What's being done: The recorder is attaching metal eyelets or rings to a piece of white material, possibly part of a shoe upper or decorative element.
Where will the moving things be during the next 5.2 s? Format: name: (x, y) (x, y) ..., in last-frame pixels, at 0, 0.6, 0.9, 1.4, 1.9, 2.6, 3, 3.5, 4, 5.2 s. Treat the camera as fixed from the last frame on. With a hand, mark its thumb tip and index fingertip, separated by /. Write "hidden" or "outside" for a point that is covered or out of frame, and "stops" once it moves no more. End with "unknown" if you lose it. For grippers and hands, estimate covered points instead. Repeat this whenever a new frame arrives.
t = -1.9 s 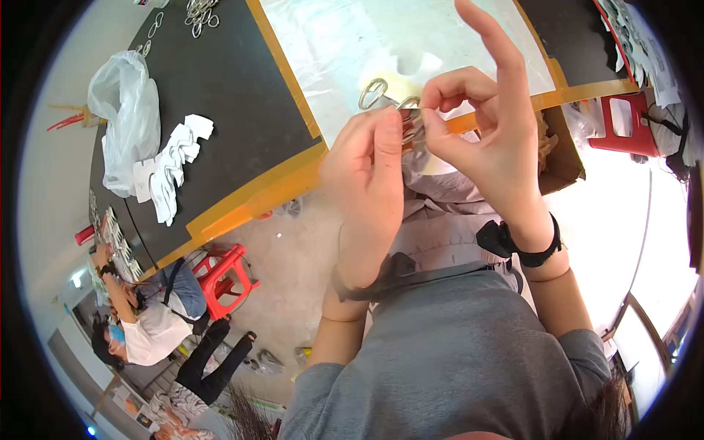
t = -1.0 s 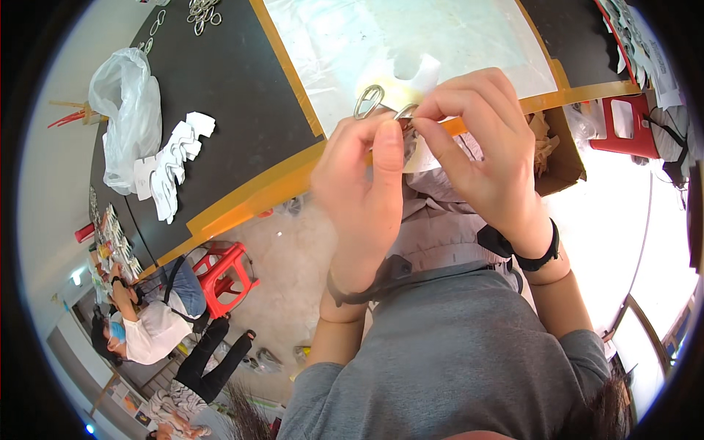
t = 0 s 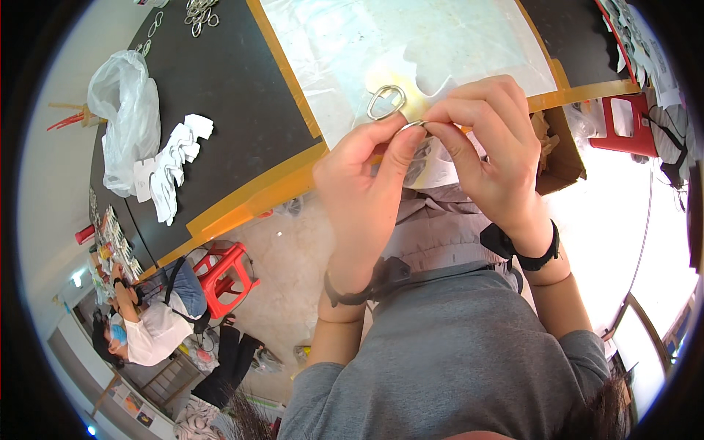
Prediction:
white shoe upper piece with metal rings: (424, 123) (424, 120) (425, 109) (419, 108) (415, 112) (455, 118) (440, 84) (441, 85) (432, 88) (425, 82)
left hand: (417, 132)/(404, 118) (425, 139)/(414, 124) (411, 120)/(407, 106) (400, 126)/(397, 115) (396, 123)/(397, 114) (460, 139)/(459, 129) (424, 99)/(429, 85) (423, 100)/(425, 95) (423, 93)/(416, 98) (417, 95)/(408, 98)
right hand: (434, 127)/(438, 115) (437, 121)/(448, 104) (429, 125)/(446, 112) (432, 119)/(440, 114) (433, 116)/(446, 111) (478, 124)/(503, 78) (460, 105)/(471, 93) (450, 112)/(456, 102) (452, 103)/(450, 104) (432, 104)/(434, 101)

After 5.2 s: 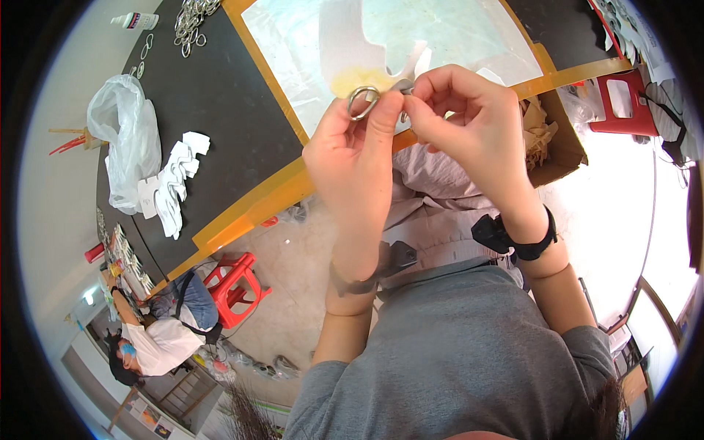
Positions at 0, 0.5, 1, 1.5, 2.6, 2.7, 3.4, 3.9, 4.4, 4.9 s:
white shoe upper piece with metal rings: (400, 84) (403, 84) (398, 78) (406, 82) (425, 83) (425, 83) (429, 100) (417, 106) (428, 111) (424, 89)
left hand: (393, 97)/(386, 101) (391, 99)/(383, 98) (396, 92)/(384, 97) (403, 91)/(379, 103) (405, 79)/(408, 85) (405, 79)/(407, 86) (410, 111)/(401, 104) (381, 105)/(385, 95) (384, 98)/(405, 88) (400, 106)/(406, 94)
right hand: (408, 105)/(412, 102) (423, 95)/(423, 100) (415, 95)/(416, 98) (425, 97)/(429, 101) (442, 102)/(440, 102) (441, 102)/(440, 103) (431, 116)/(433, 80) (422, 130)/(434, 127) (429, 141)/(441, 127) (426, 108)/(452, 88)

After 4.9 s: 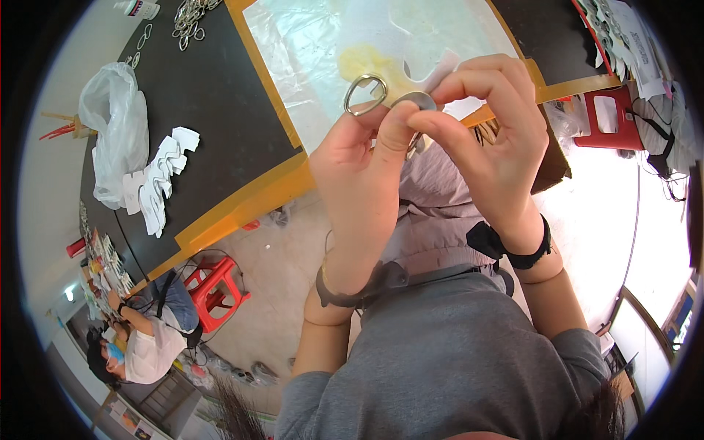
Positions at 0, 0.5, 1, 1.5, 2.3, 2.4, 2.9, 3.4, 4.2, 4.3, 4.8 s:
white shoe upper piece with metal rings: (420, 97) (410, 99) (381, 100) (354, 106) (368, 131) (371, 133) (376, 131) (376, 133) (376, 140) stops
left hand: (397, 112)/(403, 101) (401, 108)/(397, 92) (363, 95)/(371, 95) (325, 87)/(308, 54) (376, 153)/(373, 140) (377, 150)/(370, 137) (382, 148)/(369, 135) (384, 147)/(386, 133) (377, 161)/(386, 142) stops
right hand: (421, 115)/(447, 97) (419, 109)/(430, 103) (450, 98)/(481, 25) (464, 103)/(480, 45) (404, 139)/(400, 122) (405, 139)/(402, 122) (427, 131)/(408, 120) (423, 134)/(408, 118) (444, 154)/(412, 138) (443, 155)/(413, 141) (442, 156)/(421, 140)

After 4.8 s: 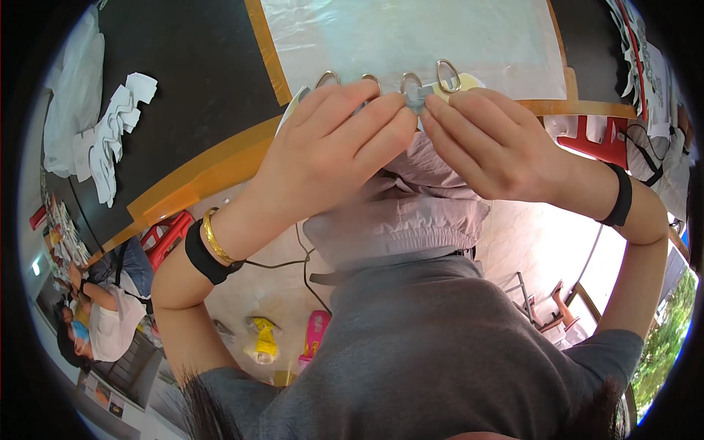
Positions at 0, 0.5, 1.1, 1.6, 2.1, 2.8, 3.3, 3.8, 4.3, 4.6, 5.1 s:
white shoe upper piece with metal rings: (394, 108) (394, 109) (392, 113) (390, 119) (389, 119) (384, 106) (417, 52) hidden hidden hidden hidden
left hand: (381, 138)/(405, 115) (377, 141)/(408, 115) (380, 147)/(408, 119) (400, 151)/(421, 125) (399, 145)/(420, 125) (389, 106)/(377, 70) (431, 57)/(419, 52) unknown
right hand: (463, 143)/(448, 122) (460, 138)/(433, 111) (456, 144)/(442, 132) (434, 155)/(438, 150) (431, 159)/(436, 154) (457, 104)/(468, 68) (512, 15)/outside unknown

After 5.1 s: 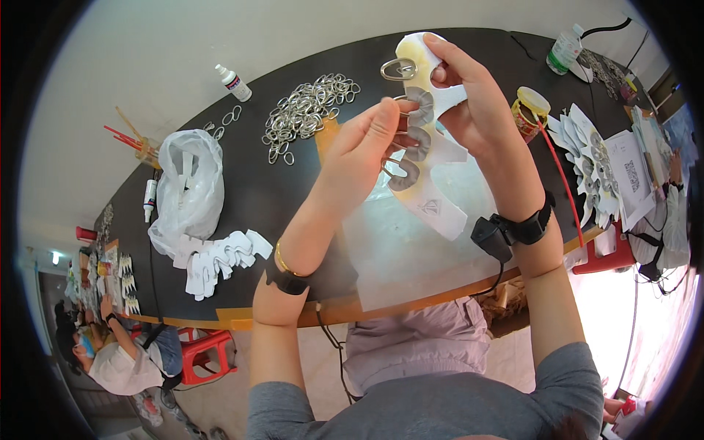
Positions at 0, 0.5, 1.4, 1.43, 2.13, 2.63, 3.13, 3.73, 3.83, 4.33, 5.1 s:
white shoe upper piece with metal rings: (427, 134) (413, 136) (387, 119) (387, 120) (393, 128) (412, 123) (419, 141) (418, 145) (419, 144) (415, 139) (393, 117)
left hand: (403, 105)/(422, 112) (407, 115)/(409, 109) (380, 101)/(378, 93) (380, 102)/(377, 93) (384, 104)/(382, 95) (411, 118)/(400, 113) (385, 106)/(402, 88) (367, 99)/(390, 86) (360, 95)/(386, 86) (364, 92)/(389, 89) (377, 95)/(387, 90)
right hand: (434, 38)/(426, 57) (413, 54)/(405, 73) (407, 94)/(411, 83) (408, 95)/(411, 84) (399, 95)/(403, 58) (412, 55)/(407, 19) (416, 59)/(427, 9) (407, 68)/(413, 12) (408, 70)/(414, 12) (404, 67)/(412, 16) (391, 95)/(401, 86)

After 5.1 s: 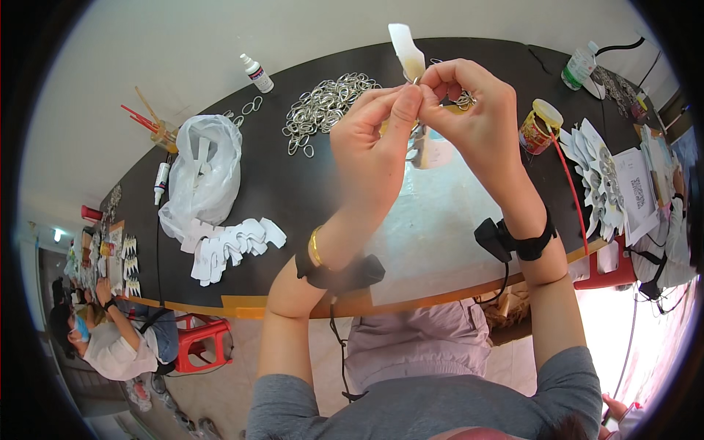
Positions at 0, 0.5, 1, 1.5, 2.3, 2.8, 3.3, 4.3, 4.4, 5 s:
white shoe upper piece with metal rings: (421, 115) (435, 130) (412, 115) (418, 115) (412, 123) (412, 128) (424, 131) (417, 105) (427, 109) (430, 120)
left hand: (409, 93)/(418, 90) (391, 76)/(418, 86) (400, 88)/(397, 95) (394, 76)/(407, 85) (408, 90)/(410, 86) (400, 89)/(405, 79) (424, 109)/(421, 98) (405, 95)/(401, 84) (412, 92)/(408, 85) (418, 100)/(416, 97)
right hand: (420, 95)/(430, 88) (434, 82)/(421, 83) (419, 94)/(425, 89) (433, 91)/(437, 97) (425, 92)/(426, 74) (435, 85)/(443, 79) (437, 93)/(442, 87) (421, 100)/(428, 93) (435, 94)/(441, 90) (431, 94)/(443, 92)

